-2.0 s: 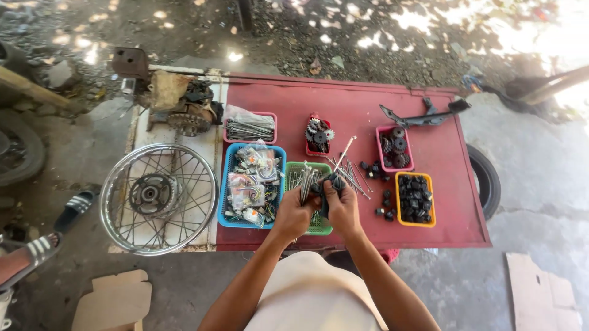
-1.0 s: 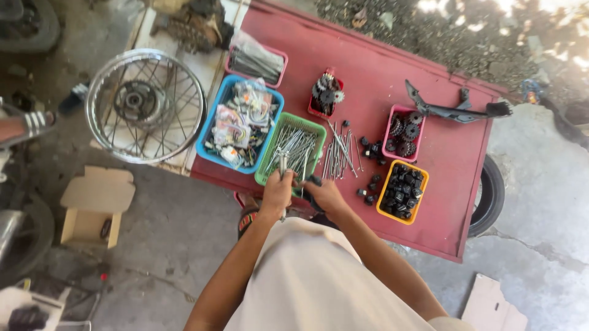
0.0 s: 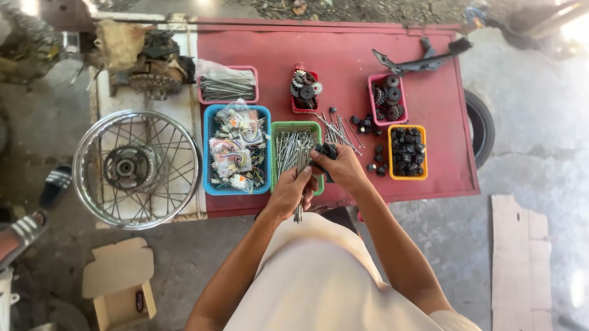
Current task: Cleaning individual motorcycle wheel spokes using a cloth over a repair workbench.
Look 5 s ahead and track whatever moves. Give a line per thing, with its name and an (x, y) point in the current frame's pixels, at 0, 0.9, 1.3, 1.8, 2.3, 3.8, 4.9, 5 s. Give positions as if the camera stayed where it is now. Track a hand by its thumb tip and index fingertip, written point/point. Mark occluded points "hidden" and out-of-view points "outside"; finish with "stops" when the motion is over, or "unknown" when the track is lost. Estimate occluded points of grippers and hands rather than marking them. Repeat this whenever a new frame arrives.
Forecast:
dark cleaning cloth: (327, 153) (331, 151) (335, 155) (310, 152) (330, 131) (317, 129) (342, 101) (344, 99)
bundle of metal spokes: (301, 177) (310, 162) (314, 183) (285, 162) (294, 152) (290, 135) (302, 136) (305, 145)
single metal spoke: hidden (333, 127) (329, 145) (309, 127) (310, 131) (319, 101) (320, 115) (325, 121)
left hand: (308, 166)/(317, 180) (325, 158)/(328, 169) (327, 183)/(336, 194) (313, 170)/(305, 167) (308, 161)/(311, 163) (310, 147)/(304, 145) (320, 148)/(311, 149) (321, 155)/(315, 157)
right hand: (307, 154)/(317, 163) (331, 140)/(323, 148) (330, 145)/(325, 150) (306, 139)/(298, 143) (329, 124)/(325, 112) (313, 127)/(314, 110) (337, 99)/(341, 83) (342, 93)/(347, 77)

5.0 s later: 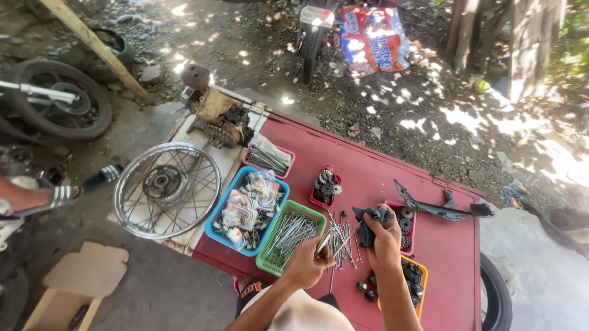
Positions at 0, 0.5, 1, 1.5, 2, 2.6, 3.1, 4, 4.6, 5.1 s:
dark cleaning cloth: (370, 222) (343, 252) (363, 237) (374, 248) (342, 250) (313, 274) (328, 263) (323, 240) (346, 220) (319, 239)
bundle of metal spokes: (322, 246) (316, 249) (312, 240) (317, 250) (316, 245) (280, 275) (310, 253) (298, 237) stops
single metal spoke: (347, 234) (347, 226) (337, 245) (344, 254) (345, 223) (314, 250) hidden hidden hidden hidden
single metal spoke: hidden hidden hidden hidden hidden hidden hidden (311, 232) (324, 226) (333, 213)
left hand: (332, 262)/(326, 260) (332, 265)/(326, 263) (320, 259)/(313, 255) (324, 268)/(317, 263) (331, 257)/(323, 255) (291, 275)/(291, 289) (315, 257)/(315, 272) (306, 238)/(308, 248) (310, 244)/(315, 251) (308, 244)/(312, 247)
right hand: (370, 217)/(379, 207) (335, 253)/(341, 236) (360, 234)/(371, 225) (370, 241)/(385, 232) (330, 243)/(328, 244) (307, 278)/(312, 284) (321, 254)/(318, 263) (316, 230)/(313, 240) (341, 209)/(337, 214) (315, 237)/(308, 236)

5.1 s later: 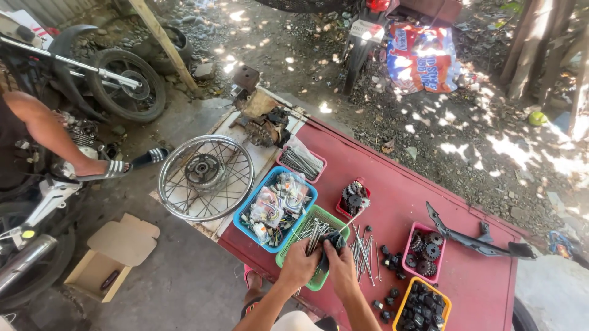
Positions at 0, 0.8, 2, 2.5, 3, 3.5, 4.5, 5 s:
dark cleaning cloth: (331, 246) (347, 257) (366, 244) (372, 258) (350, 272) (374, 238) (391, 235) (348, 250)
bundle of metal spokes: (312, 245) (327, 235) (323, 260) (327, 254) (331, 253) (329, 245) (344, 250) (331, 238)
single metal spoke: (348, 223) (372, 241) (347, 256) (347, 262) (370, 251) (350, 247) (366, 250) (365, 225)
left hand: (320, 248)/(324, 252) (331, 259)/(330, 253) (336, 280)/(333, 275) (332, 278)/(330, 273) (336, 276)/(338, 272) (333, 262)/(332, 264) (354, 270)/(348, 268) (334, 254)/(338, 256)
right hand: (328, 244)/(321, 242) (351, 254)/(347, 247) (369, 239)/(360, 236) (375, 251)/(368, 248) (351, 267)/(345, 266) (377, 234)/(369, 231) (396, 229)/(388, 224) (346, 244)/(341, 244)

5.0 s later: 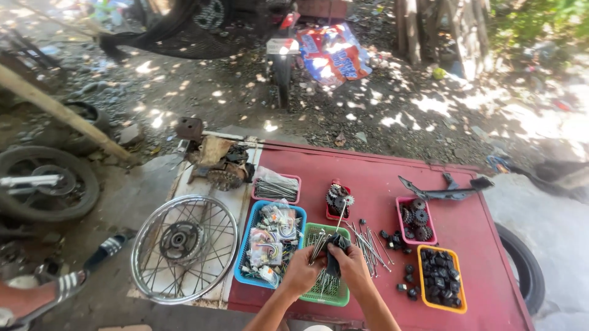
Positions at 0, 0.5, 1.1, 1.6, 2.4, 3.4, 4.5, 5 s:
dark cleaning cloth: (336, 252) (354, 252) (354, 253) (358, 247) (363, 242) (366, 240) (358, 244) (365, 244)
bundle of metal spokes: (317, 249) (322, 263) (335, 258) (341, 259) (320, 268) (341, 265) (321, 270) (330, 267)
single metal spoke: (340, 222) (339, 264) (351, 228) (352, 223) (341, 261) (356, 255) (339, 267) (348, 264)
left hand: (326, 262)/(331, 262) (338, 279)/(334, 279) (355, 269)/(351, 267) (358, 268)/(355, 263) (329, 280)/(333, 283) (357, 272)/(357, 275) (334, 284)/(331, 289) (343, 283)/(340, 285)
right hand: (332, 247)/(328, 249) (355, 247)/(348, 246) (350, 247)/(347, 251) (355, 241)/(351, 245) (365, 234)/(358, 234) (365, 234)/(356, 236) (360, 237)/(355, 237) (367, 236)/(358, 238)

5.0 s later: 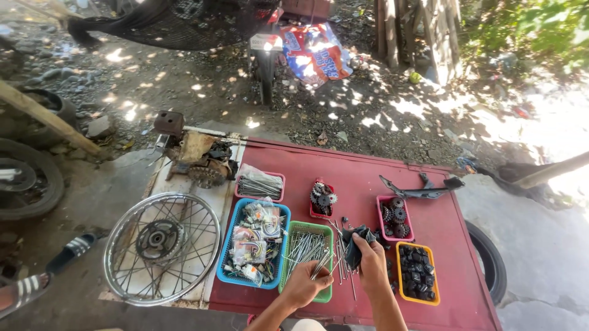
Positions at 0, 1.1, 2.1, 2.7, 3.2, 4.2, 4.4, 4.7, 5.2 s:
dark cleaning cloth: (355, 244) (345, 252) (358, 243) (355, 252) (360, 233) (332, 280) (337, 275) (353, 278) (371, 282)
bundle of metal spokes: (320, 265) (328, 261) (319, 265) (336, 251) (334, 269) (290, 283) (300, 284) (324, 279) (353, 288)
single metal spoke: (338, 262) (343, 226) (338, 259) (360, 223) (350, 256) (330, 254) hidden hidden hidden
left hand: (332, 281)/(330, 283) (344, 269)/(342, 267) (328, 276)/(330, 280) (354, 261)/(352, 261) (345, 276)/(348, 278) (303, 287)/(303, 292) (303, 285)/(312, 285) (330, 281)/(335, 285) (359, 288)/(364, 295)
right hand: (358, 236)/(349, 237) (343, 249)/(335, 250) (358, 235)/(352, 231) (352, 247)/(343, 248) (361, 228)/(353, 229) (322, 279)/(328, 289) (329, 276)/(337, 289) (345, 270)/(352, 285) (361, 281)/(363, 290)

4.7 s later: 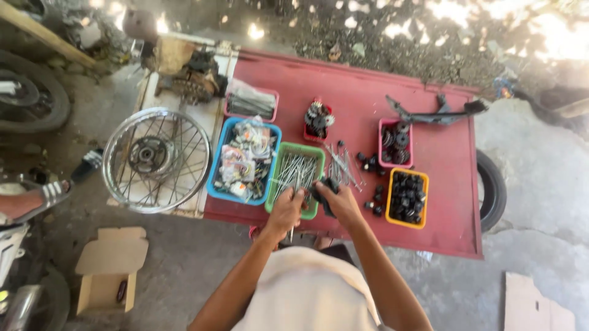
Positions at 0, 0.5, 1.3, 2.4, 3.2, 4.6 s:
dark cleaning cloth: (324, 190) (341, 195) (297, 169) (326, 161) (314, 168) (356, 139)
bundle of metal spokes: (296, 189) (324, 199) (278, 179) (302, 164) (291, 170) (320, 172)
single metal spoke: hidden hidden hidden (322, 141) (321, 140) (339, 156)
left hand: (301, 191)/(307, 196) (330, 200)/(334, 206) (283, 177)/(286, 185) (308, 168)/(312, 175) (301, 178)/(302, 178) (327, 180)/(329, 188)
right hand: (317, 183)/(322, 197) (331, 193)/(332, 201) (286, 171)/(288, 178) (332, 145)/(317, 149) (312, 160)/(307, 162) (358, 130)/(352, 134)

